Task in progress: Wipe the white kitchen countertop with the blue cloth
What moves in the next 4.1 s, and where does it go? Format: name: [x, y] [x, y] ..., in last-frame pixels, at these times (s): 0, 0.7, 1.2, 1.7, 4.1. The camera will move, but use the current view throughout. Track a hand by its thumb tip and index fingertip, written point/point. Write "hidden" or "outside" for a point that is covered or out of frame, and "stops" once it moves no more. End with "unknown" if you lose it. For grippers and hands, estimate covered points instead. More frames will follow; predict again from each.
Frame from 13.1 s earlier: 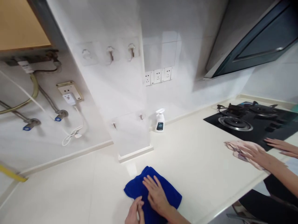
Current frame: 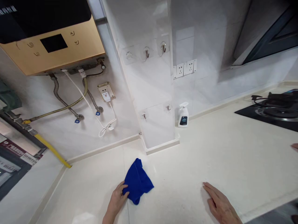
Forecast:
blue cloth: [137, 182] [135, 178] [123, 184] [115, 187] [136, 159]
left hand: [127, 191]/[128, 187] [124, 163]/[124, 161] [107, 188]/[105, 187] [120, 191]/[119, 189] [142, 154]/[141, 148]

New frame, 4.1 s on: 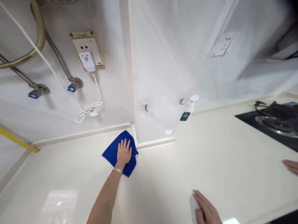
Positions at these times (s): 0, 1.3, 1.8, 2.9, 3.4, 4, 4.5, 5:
blue cloth: [121, 153] outside [87, 206] [120, 151] [120, 143] [126, 170] [152, 195] [149, 196]
left hand: [130, 148]/[129, 140] outside/[161, 220] [95, 203]/[93, 187] [129, 147]/[131, 139] [128, 139]/[129, 132] [136, 164]/[131, 154] [159, 208]/[163, 186] [159, 197]/[159, 180]

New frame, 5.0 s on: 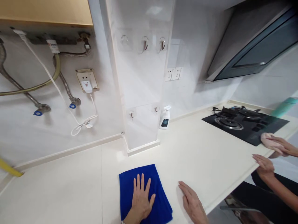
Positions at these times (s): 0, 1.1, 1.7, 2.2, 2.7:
blue cloth: [143, 195] [160, 161] [140, 175] [85, 206] outside
left hand: [153, 195]/[150, 179] [169, 158]/[163, 149] [145, 171]/[143, 161] [94, 193]/[87, 185] [75, 220]/[64, 218]
right hand: [185, 196]/[179, 185] [189, 193]/[183, 189] [188, 195]/[184, 192] stops

